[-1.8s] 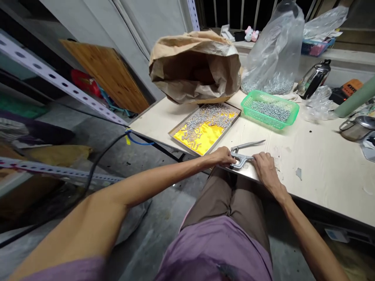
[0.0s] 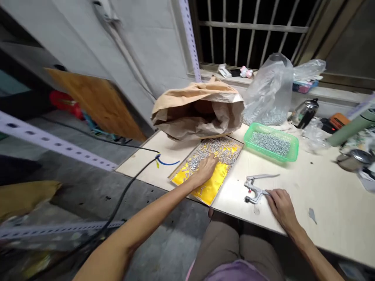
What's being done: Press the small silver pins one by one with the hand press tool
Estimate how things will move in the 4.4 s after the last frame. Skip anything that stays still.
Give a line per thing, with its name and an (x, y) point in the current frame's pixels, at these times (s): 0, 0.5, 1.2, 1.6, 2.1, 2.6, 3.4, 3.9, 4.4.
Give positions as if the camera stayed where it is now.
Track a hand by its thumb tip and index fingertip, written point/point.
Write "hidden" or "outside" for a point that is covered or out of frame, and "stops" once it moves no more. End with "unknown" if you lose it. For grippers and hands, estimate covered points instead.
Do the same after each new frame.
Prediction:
small silver pin: hidden hidden (248, 186) (258, 190) (256, 193) (250, 194) (248, 190) (246, 194) (246, 198)
left hand: (214, 162)/(216, 164) (224, 169)/(226, 169) (252, 186)/(246, 183) (266, 196)/(256, 189) (261, 197)/(251, 191) (255, 200)/(247, 195) (250, 190)/(245, 193) (248, 195)/(242, 198) (252, 201)/(243, 203)

